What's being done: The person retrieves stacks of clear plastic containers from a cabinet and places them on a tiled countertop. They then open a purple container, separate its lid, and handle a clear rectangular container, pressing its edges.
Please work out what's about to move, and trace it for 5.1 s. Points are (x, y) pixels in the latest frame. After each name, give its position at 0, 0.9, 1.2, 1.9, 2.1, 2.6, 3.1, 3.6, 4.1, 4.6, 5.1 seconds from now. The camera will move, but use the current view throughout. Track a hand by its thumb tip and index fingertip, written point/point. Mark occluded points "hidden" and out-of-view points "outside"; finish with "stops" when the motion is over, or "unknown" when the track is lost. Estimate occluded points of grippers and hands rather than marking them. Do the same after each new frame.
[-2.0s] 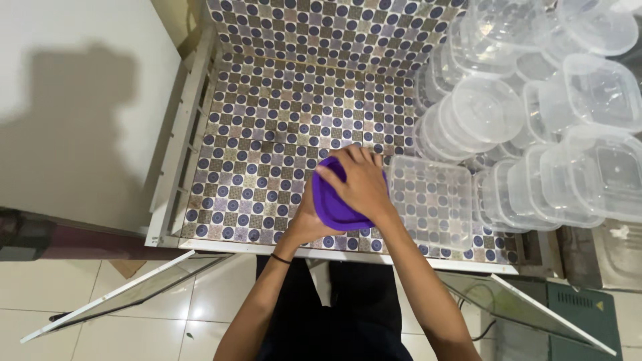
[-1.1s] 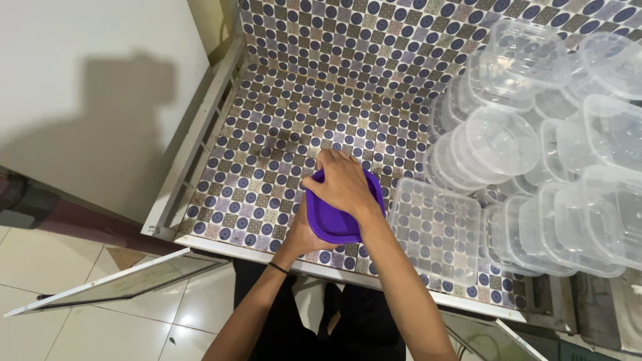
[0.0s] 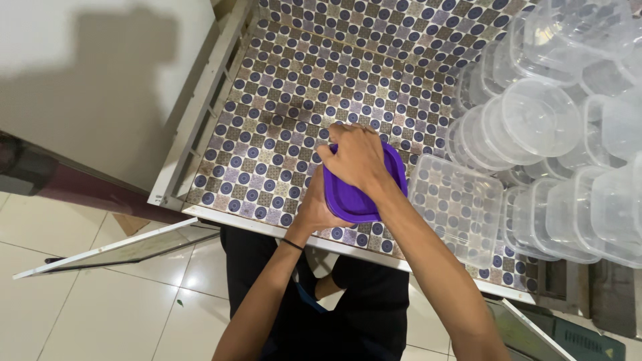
tall purple container: hidden hidden hidden (346, 205) (336, 201) (337, 204) (338, 206) (339, 208) (335, 201) (332, 198) (337, 193)
left hand: (361, 219)/(340, 159) (360, 221)/(338, 158) (360, 220)/(343, 162) (370, 224)/(328, 166) (360, 235)/(323, 163) (357, 227)/(342, 167) (353, 226)/(343, 174) (368, 230)/(319, 172) (358, 230)/(331, 156) (358, 227)/(328, 160) (362, 227)/(326, 154)
right hand: (323, 147)/(336, 143) (327, 143)/(340, 144) (327, 140)/(339, 142) (357, 121)/(371, 117) (352, 129)/(369, 132) (343, 139)/(358, 141) (346, 132)/(360, 138) (355, 137)/(368, 140) (354, 138)/(367, 141) (327, 168)/(362, 125) (328, 185)/(364, 130)

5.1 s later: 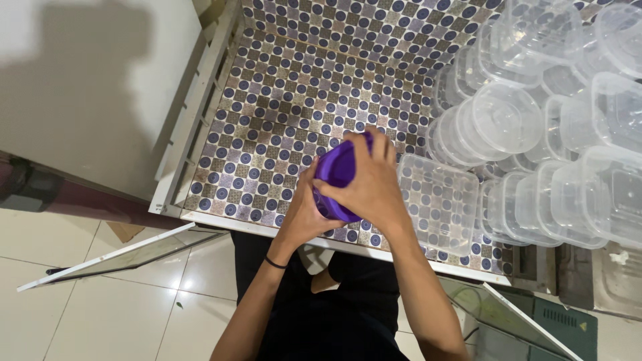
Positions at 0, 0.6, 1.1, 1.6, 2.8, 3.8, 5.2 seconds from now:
tall purple container: (325, 196) (341, 177) (286, 148) (267, 111) (258, 17) (263, 19) (263, 19)
purple lid: (346, 175) (403, 206) (346, 184) (322, 123) (310, 56) (314, 64) (314, 64)
clear rectangular container: (437, 205) (437, 205) (437, 205) (437, 205) (437, 205) (437, 205) (380, 196)
left hand: (350, 225)/(313, 158) (346, 218)/(297, 160) (306, 188)/(233, 156) (289, 148)/(251, 145) (277, 59)/(252, 59) (324, 114)/(320, 106) (344, 169)/(348, 152)
right hand: (316, 188)/(347, 135) (383, 242)/(438, 197) (329, 207)/(374, 187) (315, 146)/(331, 143) (297, 77)/(312, 59) (274, 170)/(275, 158) (378, 158)/(381, 146)

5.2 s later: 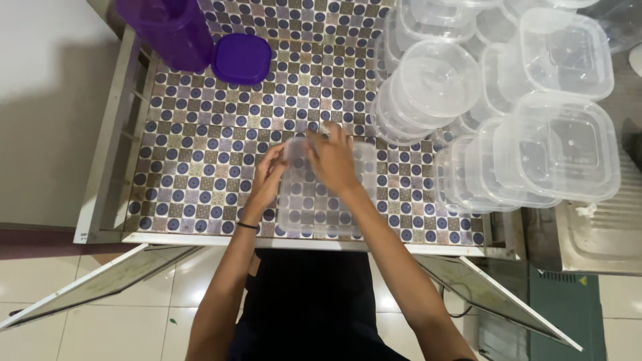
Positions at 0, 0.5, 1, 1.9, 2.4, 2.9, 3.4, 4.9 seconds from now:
clear rectangular container: (327, 188) (318, 196) (318, 197) (319, 197) (324, 197) (337, 196) (339, 202) (337, 205)
left hand: (284, 166)/(287, 147) (274, 168)/(272, 151) (267, 168)/(269, 149) (271, 169)/(268, 156) (270, 173)/(271, 164) (263, 164)/(276, 177) (279, 168)/(286, 164) (276, 166)/(283, 179)
right hand: (305, 149)/(307, 136) (266, 142)/(277, 140) (268, 141)/(275, 143) (267, 149)/(268, 147) (307, 149)/(330, 144) (295, 145)/(314, 143) (297, 145)/(309, 146) (292, 147)/(301, 144)

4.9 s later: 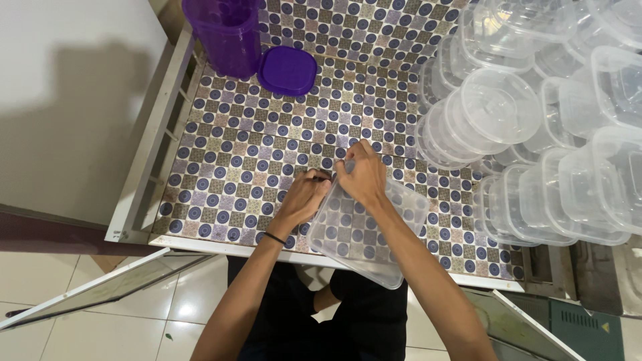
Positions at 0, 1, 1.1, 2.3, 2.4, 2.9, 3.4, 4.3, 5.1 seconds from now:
left hand: (326, 180)/(324, 194) (329, 184)/(329, 184) (329, 184)/(328, 183) (326, 194)/(325, 187) (323, 190)/(322, 183) (325, 186)/(329, 176) (325, 182)/(327, 177) stops
right hand: (341, 162)/(350, 159) (332, 158)/(343, 165) (332, 158)/(343, 165) (348, 162)/(353, 162) (349, 165)/(353, 167) (336, 162)/(345, 171) (336, 161)/(345, 169) (340, 160)/(349, 163) (338, 160)/(348, 160)

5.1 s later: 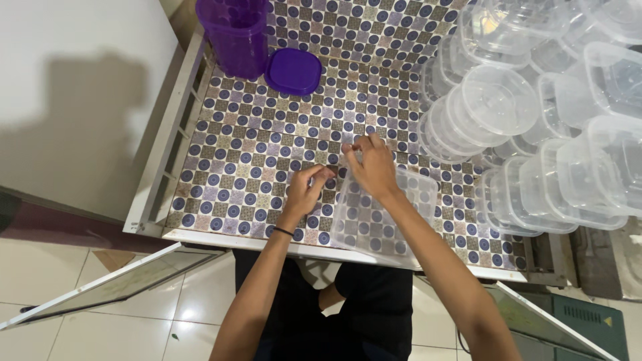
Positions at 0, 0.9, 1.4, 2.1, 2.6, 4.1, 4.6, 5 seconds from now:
left hand: (329, 171)/(335, 172) (331, 188)/(336, 179) (332, 189)/(337, 182) (333, 194)/(336, 180) (335, 193)/(337, 182) (331, 189)/(339, 175) (330, 188)/(338, 181) (354, 206)/(345, 172)
right hand: (345, 152)/(355, 152) (341, 169)/(347, 167) (339, 173)/(346, 167) (333, 166)/(345, 168) (333, 166)/(342, 170) (356, 162)/(361, 169) stops

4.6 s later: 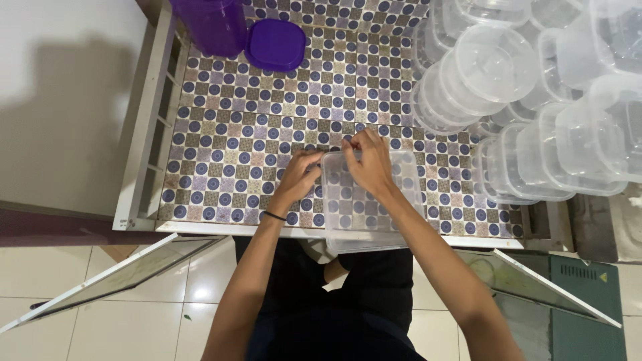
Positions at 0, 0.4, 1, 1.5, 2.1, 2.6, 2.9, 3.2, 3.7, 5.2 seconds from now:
clear rectangular container: (373, 202) (370, 202) (370, 196) (371, 197) (370, 195) (369, 195) (370, 198) (369, 196) (364, 194) (365, 190)
left hand: (320, 169)/(329, 161) (344, 187)/(334, 152) (346, 182)/(333, 147) (347, 180)/(340, 149) (345, 180)/(334, 146) (344, 183)/(334, 145) (345, 187)/(335, 147) (345, 186)/(334, 148) (344, 213)/(314, 184) (351, 173)/(328, 134)
right hand: (345, 144)/(352, 149) (341, 141)/(348, 148) (386, 139)/(398, 126) (389, 166)/(401, 155) (390, 166)/(403, 149) (394, 166)/(405, 147) (401, 164)/(409, 150) (409, 160)/(414, 146) (399, 187)/(419, 165) (420, 138)/(412, 145)

